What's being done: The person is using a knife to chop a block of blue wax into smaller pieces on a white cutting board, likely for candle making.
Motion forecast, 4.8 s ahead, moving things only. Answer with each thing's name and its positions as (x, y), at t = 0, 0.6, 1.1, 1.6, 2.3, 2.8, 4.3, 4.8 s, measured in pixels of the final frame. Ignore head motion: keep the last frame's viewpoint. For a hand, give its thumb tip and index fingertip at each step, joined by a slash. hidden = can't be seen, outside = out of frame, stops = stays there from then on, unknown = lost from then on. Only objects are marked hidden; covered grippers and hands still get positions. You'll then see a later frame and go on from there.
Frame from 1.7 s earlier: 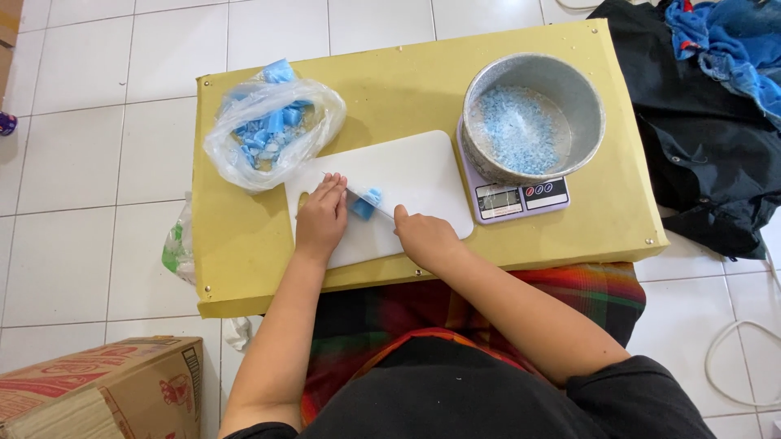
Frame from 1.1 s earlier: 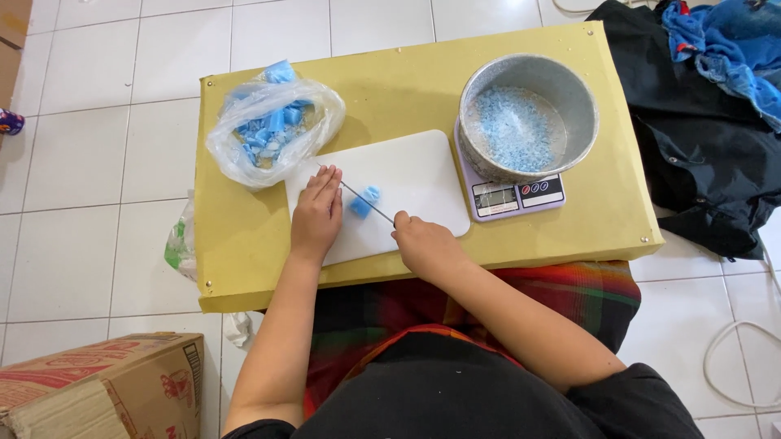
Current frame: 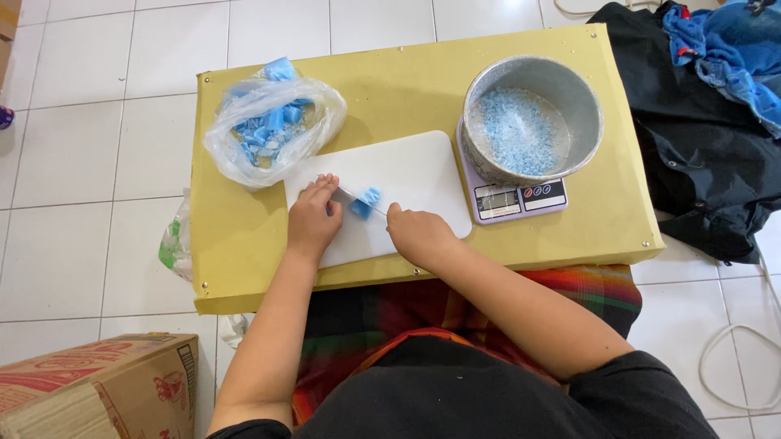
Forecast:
left hand: (331, 200)/(337, 179) (328, 207)/(335, 182) (332, 201)/(339, 178) (332, 202)/(339, 180) (341, 213)/(342, 188) (359, 211)/(359, 210) (335, 195)/(331, 177) (334, 194)/(331, 172)
right hand: (405, 228)/(403, 226) (399, 235)/(400, 231) (392, 238)/(401, 239) (396, 232)/(400, 231) (391, 233)/(400, 231) (401, 233)/(408, 231) (401, 224)/(399, 217) (397, 233)/(403, 228)

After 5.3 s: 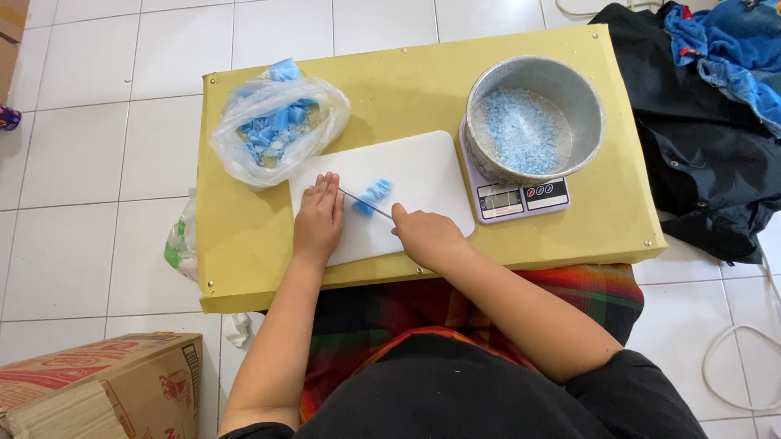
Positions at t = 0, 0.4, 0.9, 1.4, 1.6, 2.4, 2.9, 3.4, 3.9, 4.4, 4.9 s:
left hand: (342, 197)/(338, 176) (339, 195)/(336, 177) (338, 197)/(335, 179) (334, 188)/(338, 187) (334, 191)/(334, 196) stops
right hand: (400, 232)/(406, 229) (397, 226)/(402, 223) (400, 232)/(401, 228) (411, 247)/(419, 243) (415, 249)/(418, 243) (413, 245)/(412, 240) (414, 236)/(410, 233) (411, 241)/(408, 234) (403, 243)/(411, 241) (400, 246)/(406, 245) (403, 238)/(405, 235)

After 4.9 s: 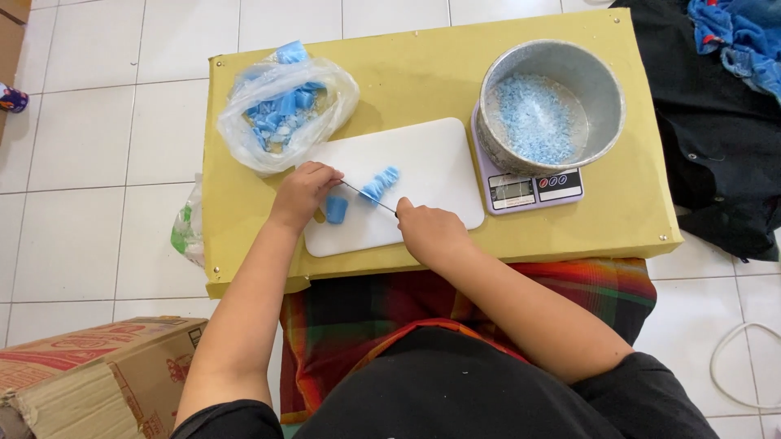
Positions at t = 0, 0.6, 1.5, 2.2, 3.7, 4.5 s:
left hand: (342, 178)/(337, 181) (340, 178)/(333, 181) (365, 200)/(365, 201) (366, 198)/(366, 200) (350, 183)/(351, 160) (345, 183)/(350, 166)

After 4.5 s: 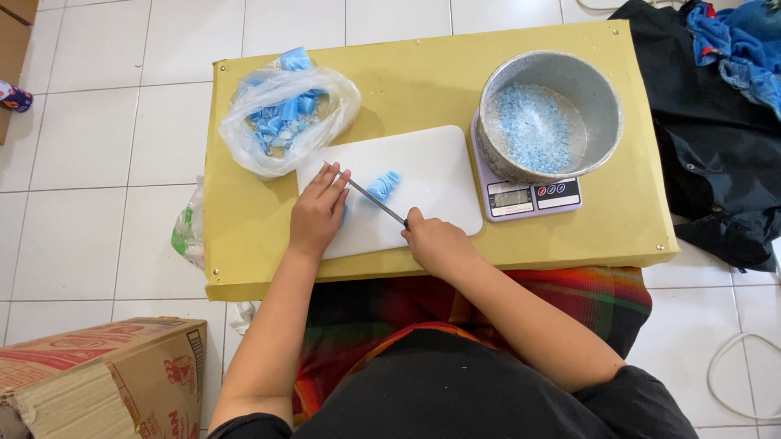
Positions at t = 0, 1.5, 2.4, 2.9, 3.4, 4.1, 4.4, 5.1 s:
blue wax block: (343, 215) (333, 213) (361, 207) (359, 210) (364, 208) stops
left hand: (345, 189)/(350, 172) (342, 209)/(332, 185) (352, 218)/(362, 196) (364, 215)/(351, 202) (372, 212)/(358, 206) (343, 198)/(352, 175) stops
right hand: (410, 234)/(418, 234) (409, 236)/(421, 235) (421, 245)/(426, 238) (420, 238)/(424, 231) (423, 238)/(427, 234) (426, 240)/(428, 234) (429, 249)/(428, 239) (427, 235)/(427, 229)

